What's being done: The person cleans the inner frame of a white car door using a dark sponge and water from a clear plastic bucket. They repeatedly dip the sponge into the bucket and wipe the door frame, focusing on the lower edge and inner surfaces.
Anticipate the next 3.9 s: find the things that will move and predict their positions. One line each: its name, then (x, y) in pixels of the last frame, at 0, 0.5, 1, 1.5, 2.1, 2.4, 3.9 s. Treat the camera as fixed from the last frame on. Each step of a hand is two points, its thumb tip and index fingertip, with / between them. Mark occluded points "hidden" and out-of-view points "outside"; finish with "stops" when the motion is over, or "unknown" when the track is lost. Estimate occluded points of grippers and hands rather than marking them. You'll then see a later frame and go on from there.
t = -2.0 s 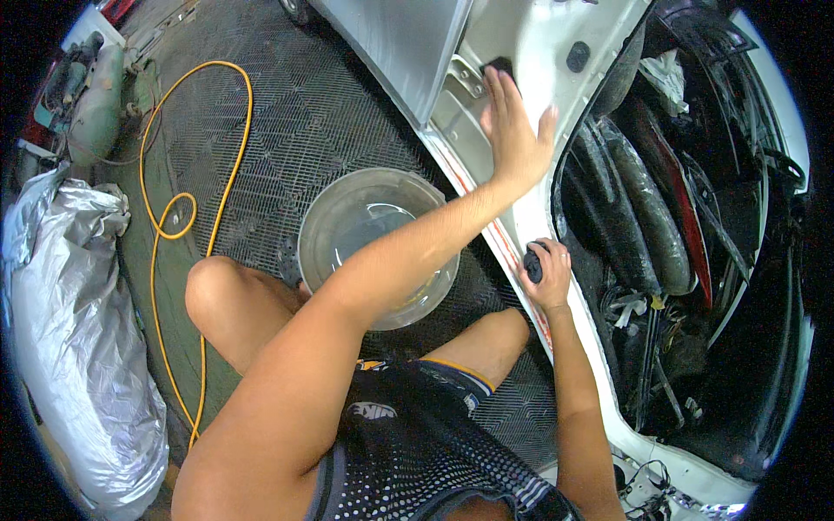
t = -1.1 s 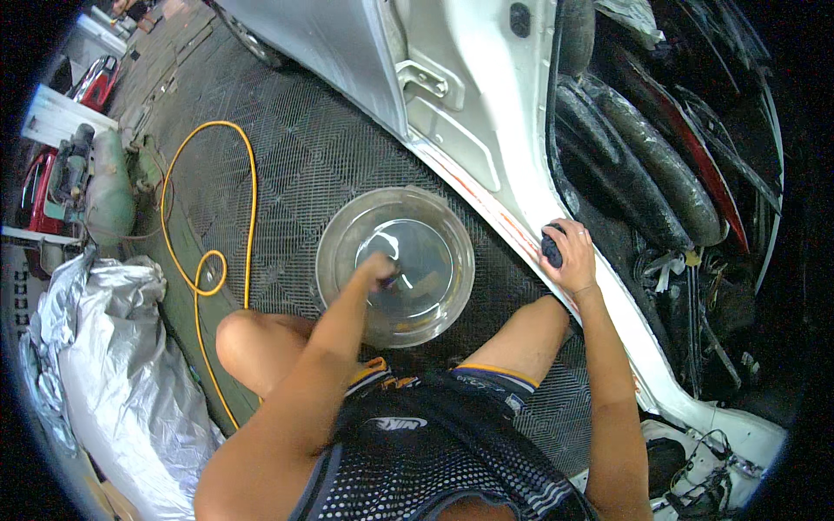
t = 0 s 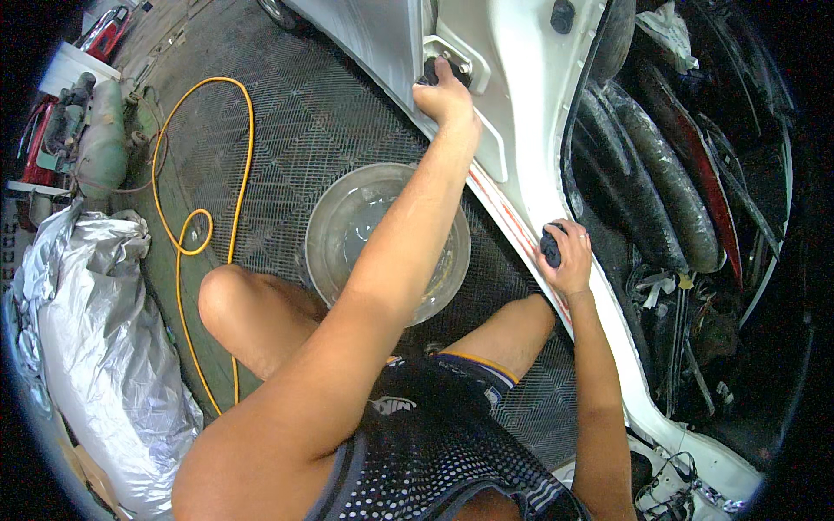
thin black and yellow sanding sponge: (440, 72) (411, 214) (411, 168) (456, 63) (456, 63) (458, 64) (421, 194)
left hand: (443, 61)/(437, 70) (421, 199)/(418, 203) (423, 163)/(427, 173) (462, 70)/(457, 71) (460, 73)/(451, 71) (462, 69)/(458, 68) (421, 193)/(419, 202)

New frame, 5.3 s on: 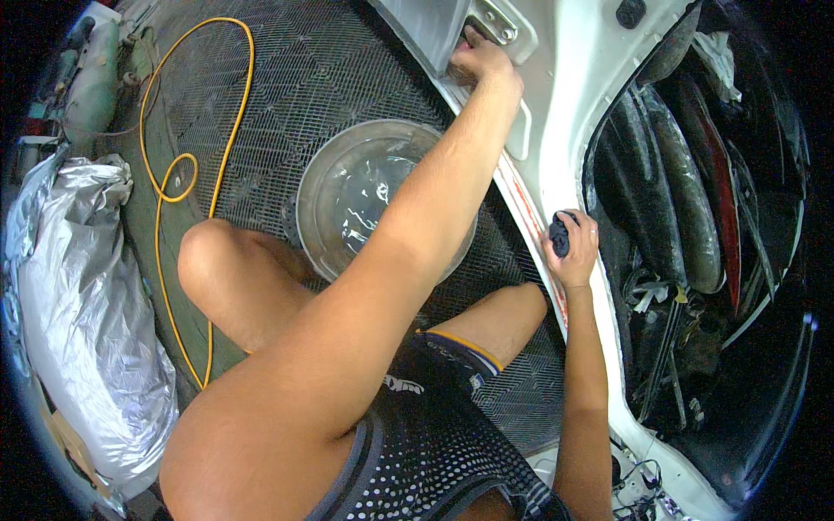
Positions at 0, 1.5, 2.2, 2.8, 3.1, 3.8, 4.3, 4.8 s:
thin black and yellow sanding sponge: (464, 43) (366, 216) (370, 193) (377, 163) (407, 157) (469, 64) (486, 82) (468, 61)
left hand: (469, 30)/(490, 40) (365, 217)/(363, 220) (500, 81)/(476, 55) (390, 167)/(389, 148) (418, 147)/(412, 146) (476, 56)/(464, 61) (499, 81)/(484, 84) (478, 53)/(467, 60)

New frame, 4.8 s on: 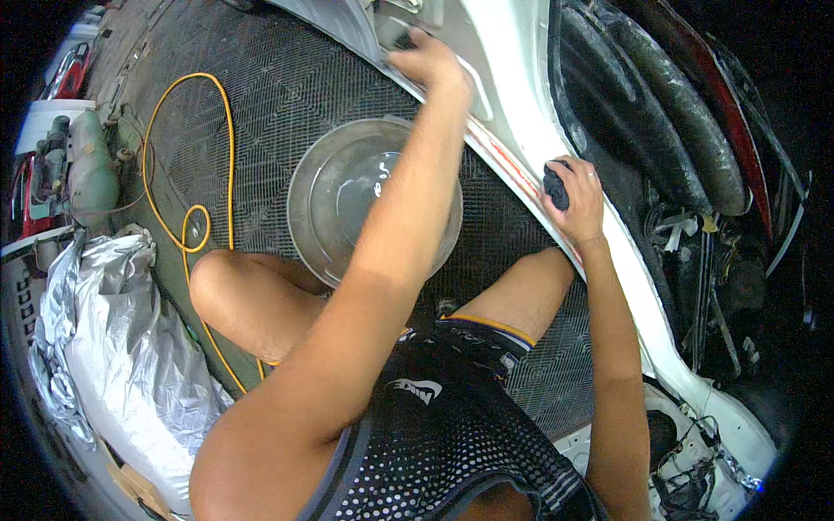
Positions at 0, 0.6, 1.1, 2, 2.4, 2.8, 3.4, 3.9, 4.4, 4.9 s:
thin black and yellow sanding sponge: (405, 40) (378, 151) (424, 164) (385, 170) (382, 166) (438, 155) (504, 132) (511, 106) (546, 164) (508, 132)
wadded dark blue cloth: (555, 186) (553, 182) (558, 183) (403, 192) (396, 198) (369, 198) (368, 110) stops
left hand: (409, 29)/(405, 40) (387, 142)/(388, 147) (427, 149)/(433, 144) (395, 175)/(401, 165) (389, 173)/(400, 171) (380, 160)/(372, 163) (383, 122)/(361, 95) stops
right hand: (545, 191)/(550, 163) (546, 189)/(550, 161) (546, 190)/(554, 162) (406, 159)/(402, 158) (396, 169)/(399, 173) (455, 142)/(452, 138) (507, 133)/(510, 127) (513, 107)/(517, 104) (542, 151)/(551, 147) (505, 127)/(512, 118)

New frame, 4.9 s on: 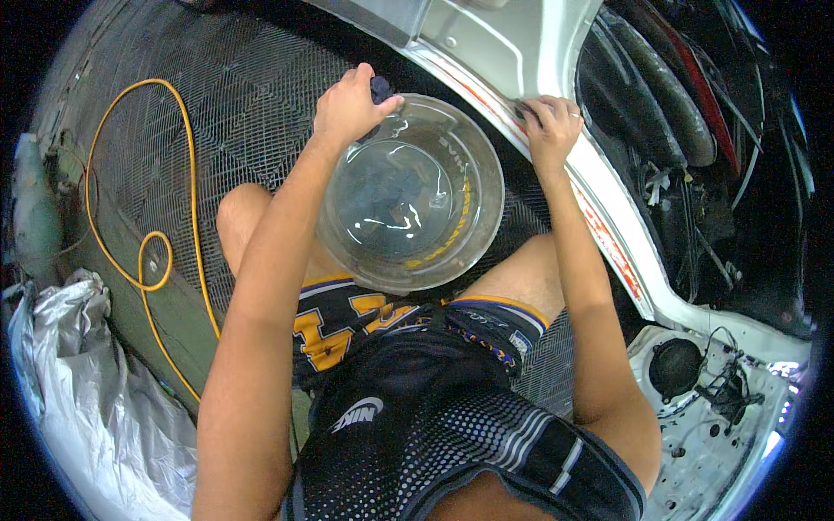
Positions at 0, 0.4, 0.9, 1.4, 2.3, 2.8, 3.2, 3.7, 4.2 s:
thin black and yellow sanding sponge: (525, 112) (520, 125) (534, 133) (502, 100) (459, 66) (443, 55) (445, 54) (433, 48) (449, 56)
right hand: (521, 108)/(530, 100) (529, 119)/(530, 112) (524, 135)/(531, 120) (501, 103)/(498, 93) (462, 70)/(458, 59) (447, 59)/(439, 48) (446, 55)/(443, 49) (442, 51)/(438, 43) (457, 66)/(450, 57)

